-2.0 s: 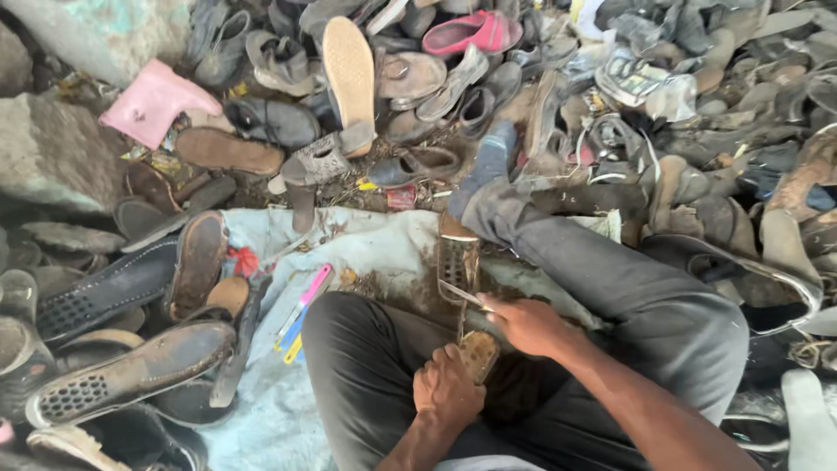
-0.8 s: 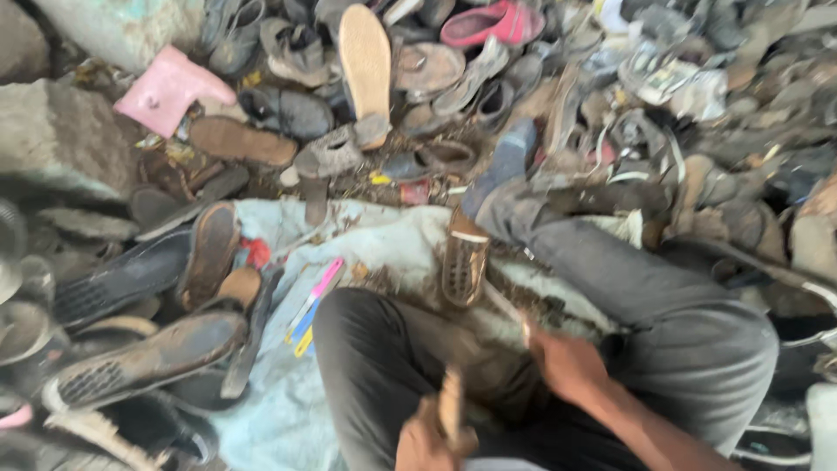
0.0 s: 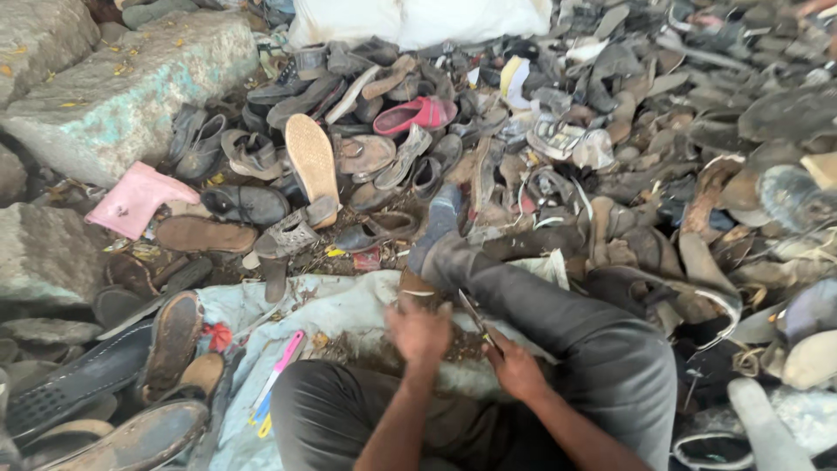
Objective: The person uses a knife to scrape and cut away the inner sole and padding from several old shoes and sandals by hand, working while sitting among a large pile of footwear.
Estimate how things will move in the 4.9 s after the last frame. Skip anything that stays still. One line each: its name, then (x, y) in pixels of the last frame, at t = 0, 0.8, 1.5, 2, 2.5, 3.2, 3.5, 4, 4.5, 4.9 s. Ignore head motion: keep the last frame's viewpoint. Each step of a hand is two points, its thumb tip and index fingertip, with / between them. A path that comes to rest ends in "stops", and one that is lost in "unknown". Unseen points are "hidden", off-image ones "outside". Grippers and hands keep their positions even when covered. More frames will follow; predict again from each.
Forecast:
knife with yellow handle: (479, 323) (464, 329) (455, 331) (470, 336) (447, 341) (430, 354) (430, 372) (447, 357) (439, 356) (430, 347)
brown sole with grid heel: (418, 290) (390, 336) (417, 309) (419, 317) (414, 316) (400, 329) (393, 330) (395, 323) (389, 305) (398, 314)
left hand: (451, 302)/(396, 289) (353, 301)/(363, 269) (434, 366)/(423, 310) (433, 344)/(420, 314) (413, 325)/(410, 321) (403, 330)/(396, 327) (400, 332)/(391, 330) (411, 332)/(383, 315) (421, 309)/(398, 305) (406, 310)/(398, 325)
right hand: (482, 345)/(485, 320) (469, 352)/(474, 331) (461, 358)/(467, 333) (471, 358)/(479, 335) (447, 349)/(450, 330) (434, 370)/(434, 358) (436, 388)/(435, 371) (456, 381)/(460, 369) (448, 388)/(454, 368) (427, 354)/(435, 354)

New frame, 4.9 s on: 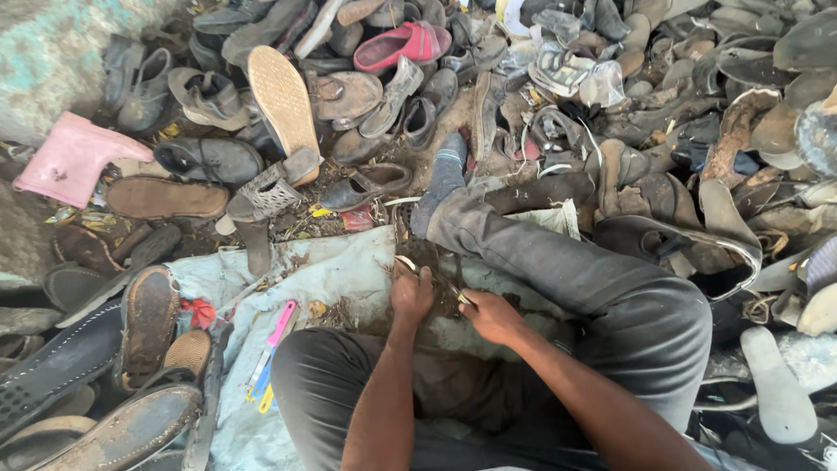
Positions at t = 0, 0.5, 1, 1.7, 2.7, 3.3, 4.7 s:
brown sole with grid heel: (426, 266) (419, 259) (421, 260) (420, 263) (392, 235) stops
left hand: (431, 260)/(420, 276) (422, 264)/(419, 268) (424, 269)/(417, 261) (420, 270)/(421, 281) (440, 249)/(434, 256) (431, 253)/(426, 271) (423, 261)/(422, 276)
right hand: (459, 305)/(466, 304) (464, 312)/(465, 296) (453, 302)/(454, 287) (462, 323)/(463, 316) (473, 309)/(478, 289) (464, 296)/(465, 276) (462, 310)/(462, 292)

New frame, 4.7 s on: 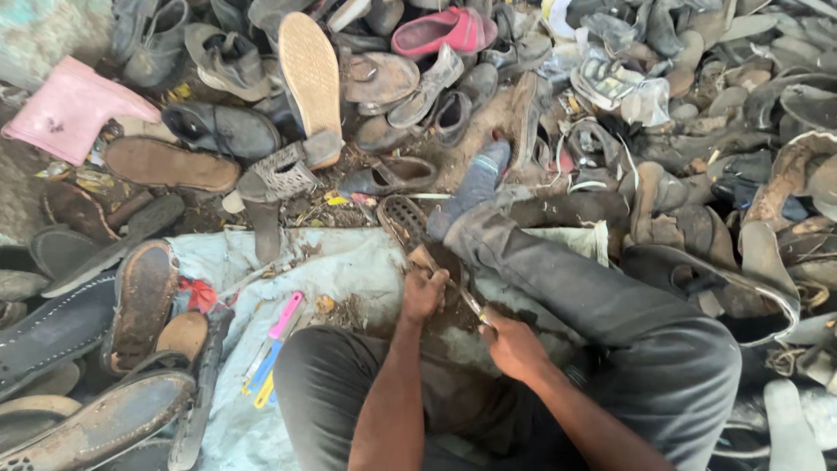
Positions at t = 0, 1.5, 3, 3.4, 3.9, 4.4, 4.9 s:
knife with yellow handle: (476, 310) (495, 337) (467, 318) (469, 309) (464, 309) stops
left hand: (446, 269)/(443, 285) (478, 274)/(443, 278) (445, 273)/(442, 294) stops
right hand: (483, 326)/(483, 307) (507, 365)/(508, 343) (471, 334)/(474, 316) (472, 328)/(478, 307) (468, 334)/(476, 310) (466, 325)/(476, 303) (463, 321)/(468, 303)

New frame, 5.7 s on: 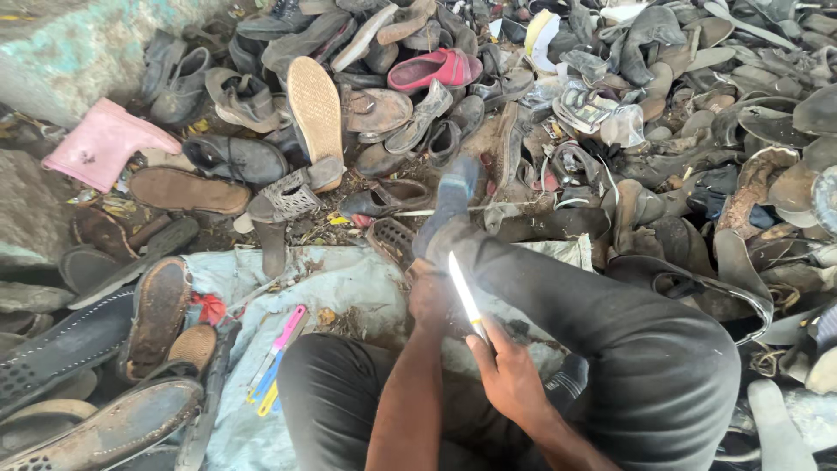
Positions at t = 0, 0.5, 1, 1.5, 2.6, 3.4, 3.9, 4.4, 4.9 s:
knife with yellow handle: (469, 304) (454, 314) (444, 303) (439, 305) (434, 328) (445, 333) (413, 279) (417, 298) (420, 299)
brown insole layer: (421, 271) (407, 282) (409, 283) (406, 284) (393, 293) (404, 308) (411, 317) stops
left hand: (452, 273)/(441, 277) (428, 289)/(437, 294) (427, 295)/(431, 312) (423, 299)/(424, 318) (407, 305)/(413, 319) (395, 305)/(360, 258) (418, 307)/(380, 290) (422, 329)/(388, 311) (428, 330)/(384, 316)
right hand: (474, 343)/(479, 318) (464, 340)/(467, 326) (455, 322)/(451, 299) (451, 324)/(443, 302) (435, 344)/(433, 317) (451, 355)/(451, 330) (432, 298)/(423, 276) (457, 319)/(435, 296) (461, 323)/(441, 299)

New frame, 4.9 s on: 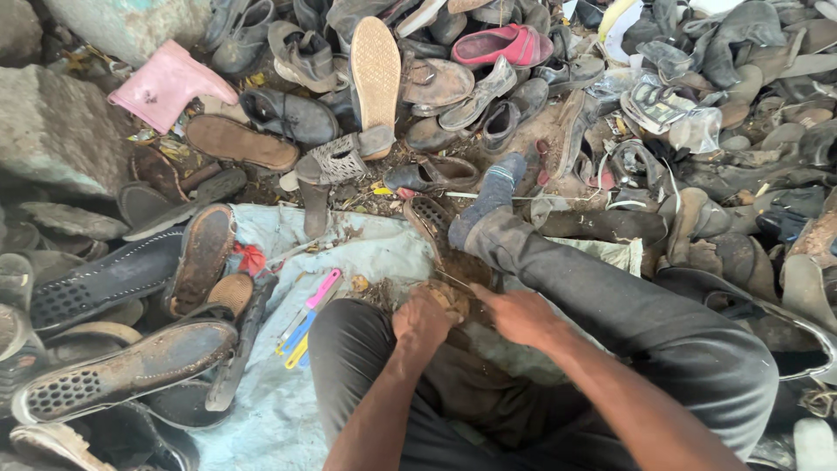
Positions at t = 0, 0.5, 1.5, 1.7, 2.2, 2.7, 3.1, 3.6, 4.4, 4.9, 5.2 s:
knife with yellow handle: (459, 284) (460, 287) (526, 328) (501, 307) (511, 303) (513, 303) (508, 300) (492, 308) (510, 228) (506, 305) (522, 309)
brown sole with grid heel: (442, 238) (442, 238) (442, 238) (442, 238) (442, 238) (443, 248) (103, 219) hidden hidden hidden hidden
brown insole layer: (447, 301) (445, 304) (422, 342) (380, 338) (671, 282) hidden hidden hidden hidden hidden hidden
grey perforated shoe: (339, 158) (339, 158) (339, 158) (339, 158) (339, 158) (339, 158) (339, 158) (339, 158) (461, 256) (413, 246) (403, 245)
tan honeycomb sole: hidden hidden hidden hidden hidden hidden hidden hidden (485, 252) (464, 302) (455, 303)
left hand: (462, 316)/(420, 296) (457, 321)/(430, 316) (435, 347)/(414, 354) (393, 348)/(373, 352) (675, 317)/(678, 270) (452, 266)/(448, 270) (133, 279)/(107, 259) (389, 153)/(379, 111) (480, 270)/(478, 237) (398, 222)/(390, 230) (375, 217)/(367, 227)
right hand: (498, 314)/(480, 287) (495, 310)/(474, 285) (537, 354)/(535, 326) (512, 334)/(510, 305) (526, 336)/(526, 310) (524, 328)/(525, 303) (520, 323)/(519, 296) (496, 327)/(495, 300) (488, 272)/(501, 242) (465, 324)/(487, 314) (480, 334)/(496, 315)

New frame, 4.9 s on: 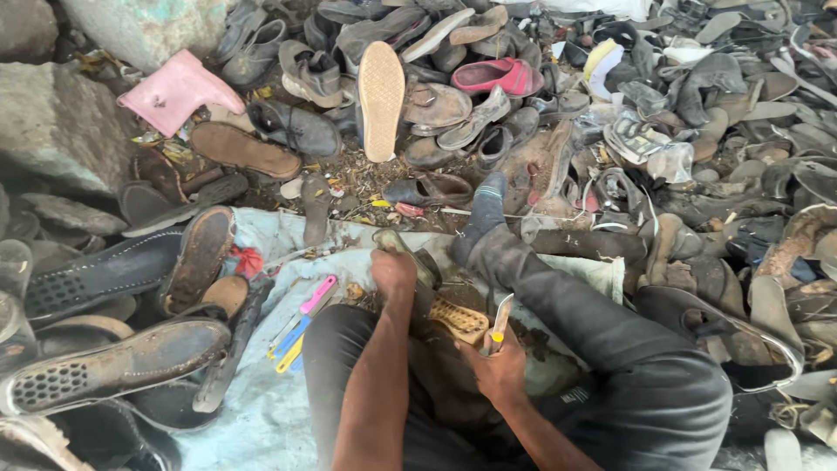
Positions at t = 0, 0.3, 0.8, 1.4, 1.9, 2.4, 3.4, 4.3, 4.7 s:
knife with yellow handle: (500, 324) (514, 330) (485, 272) (513, 374) (464, 252) (466, 281) (523, 283) (509, 299) (498, 310)
grey perforated shoe: (408, 266) (398, 265) (413, 252) (343, 235) (375, 260) (436, 296) hidden hidden hidden
tan honeycomb sole: (459, 321) (450, 322) (451, 320) (472, 371) (439, 216) hidden hidden hidden hidden
dark slip-on shoe: (428, 191) (428, 191) (428, 191) (428, 191) (428, 191) (428, 191) (429, 186) (431, 257) (437, 263)
left hand: (396, 242)/(388, 249) (375, 236)/(366, 246) (407, 232)/(398, 240) (326, 203)/(316, 210) (375, 247)/(376, 249) (427, 251)/(437, 254) (438, 199)/(445, 192) (435, 285)/(432, 279) (452, 287)/(447, 272)
right hand: (459, 342)/(481, 333) (474, 353)/(489, 335) (461, 303)/(475, 312) (494, 397)/(492, 393) (433, 248)/(430, 252) (446, 298)/(462, 290) (503, 297)/(514, 303) (510, 317)/(512, 328) (498, 323)/(503, 322)

